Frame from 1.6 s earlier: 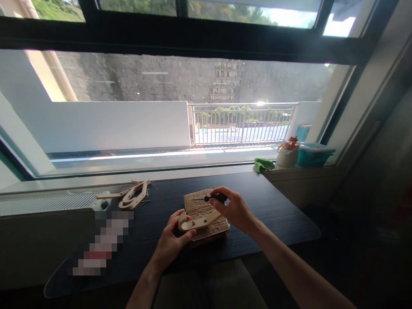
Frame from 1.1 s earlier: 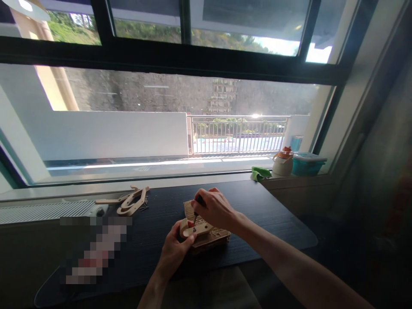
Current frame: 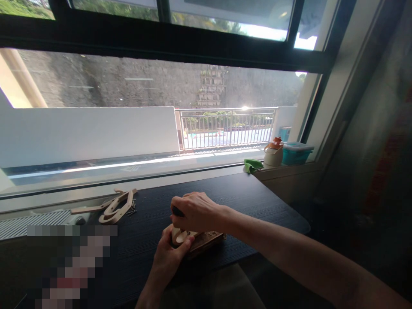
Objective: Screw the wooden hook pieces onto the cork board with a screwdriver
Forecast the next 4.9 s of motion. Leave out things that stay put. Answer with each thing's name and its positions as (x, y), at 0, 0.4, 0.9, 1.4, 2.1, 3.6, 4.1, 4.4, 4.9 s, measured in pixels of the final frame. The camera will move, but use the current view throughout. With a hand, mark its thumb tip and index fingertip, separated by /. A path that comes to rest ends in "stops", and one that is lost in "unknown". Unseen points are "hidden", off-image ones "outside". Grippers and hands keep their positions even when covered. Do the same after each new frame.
black-handled screwdriver: (178, 214) (195, 210) (185, 211) (184, 215) (184, 212) (187, 214) stops
wooden hook piece: (184, 236) (193, 229) (191, 231) (195, 230) (194, 227) stops
right hand: (173, 216)/(178, 212) (193, 202)/(194, 202) (178, 214)/(180, 209) (182, 221)/(179, 220) (181, 216)/(179, 214) (184, 210)/(183, 211) (183, 215)/(180, 216) (177, 213)/(179, 209) (182, 213)/(179, 212)

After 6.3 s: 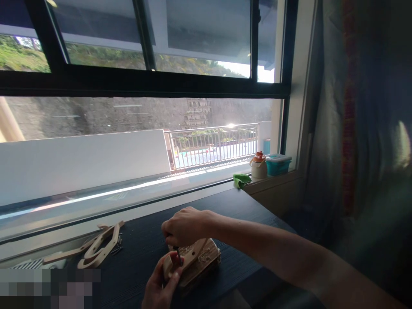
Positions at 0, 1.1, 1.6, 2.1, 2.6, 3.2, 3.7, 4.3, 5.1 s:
left hand: (182, 267)/(177, 257) (183, 267)/(178, 259) (182, 268)/(177, 258) (179, 272)/(173, 254) (178, 270)/(170, 251) (180, 270)/(173, 254) (182, 270)/(177, 258) stops
right hand: (167, 244)/(167, 241) (168, 246)/(166, 243) (166, 247)/(169, 240) (171, 244)/(169, 242) (170, 244)/(170, 240) (170, 244)/(168, 241) (169, 242)/(171, 237) (165, 243)/(169, 237) (171, 241)/(174, 234)

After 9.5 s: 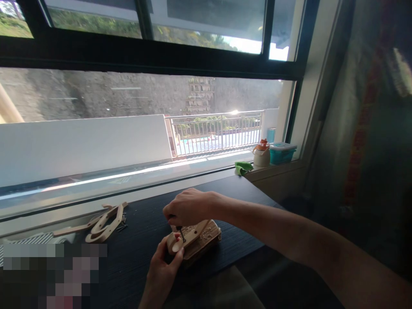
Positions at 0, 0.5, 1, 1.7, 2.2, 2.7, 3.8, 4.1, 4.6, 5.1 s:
right hand: (170, 222)/(170, 222) (171, 223)/(169, 218) (174, 218)/(174, 214) (174, 215)/(178, 212) (169, 219)/(173, 216) (170, 219)/(174, 218) (169, 221)/(174, 215) (177, 220)/(175, 222) (171, 221)/(174, 216) (172, 218)/(176, 214)

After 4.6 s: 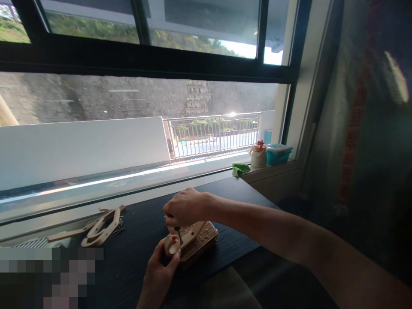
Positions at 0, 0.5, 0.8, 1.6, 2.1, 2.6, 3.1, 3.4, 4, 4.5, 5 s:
right hand: (167, 223)/(170, 218) (168, 220)/(172, 216) (171, 222)/(168, 222) (166, 223)/(167, 226) (161, 224)/(169, 219) (164, 226)/(167, 220) (165, 225)/(165, 224) (162, 224)/(166, 220) (167, 225)/(168, 223) (166, 223)/(166, 221) (166, 220)/(170, 215)

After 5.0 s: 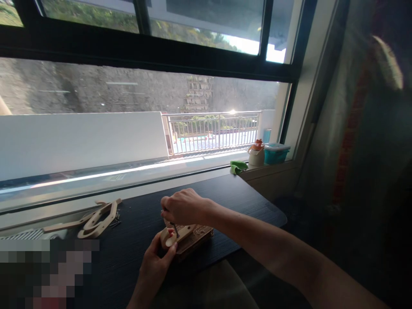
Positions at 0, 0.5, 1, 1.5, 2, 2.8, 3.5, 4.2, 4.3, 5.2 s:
right hand: (162, 214)/(167, 210) (165, 215)/(167, 212) (164, 218)/(165, 215) (164, 213)/(172, 208) (166, 217)/(169, 214) (164, 216)/(170, 211) (162, 215)/(168, 209) (161, 218)/(166, 212) (161, 214)/(168, 210) (162, 224)/(160, 215)

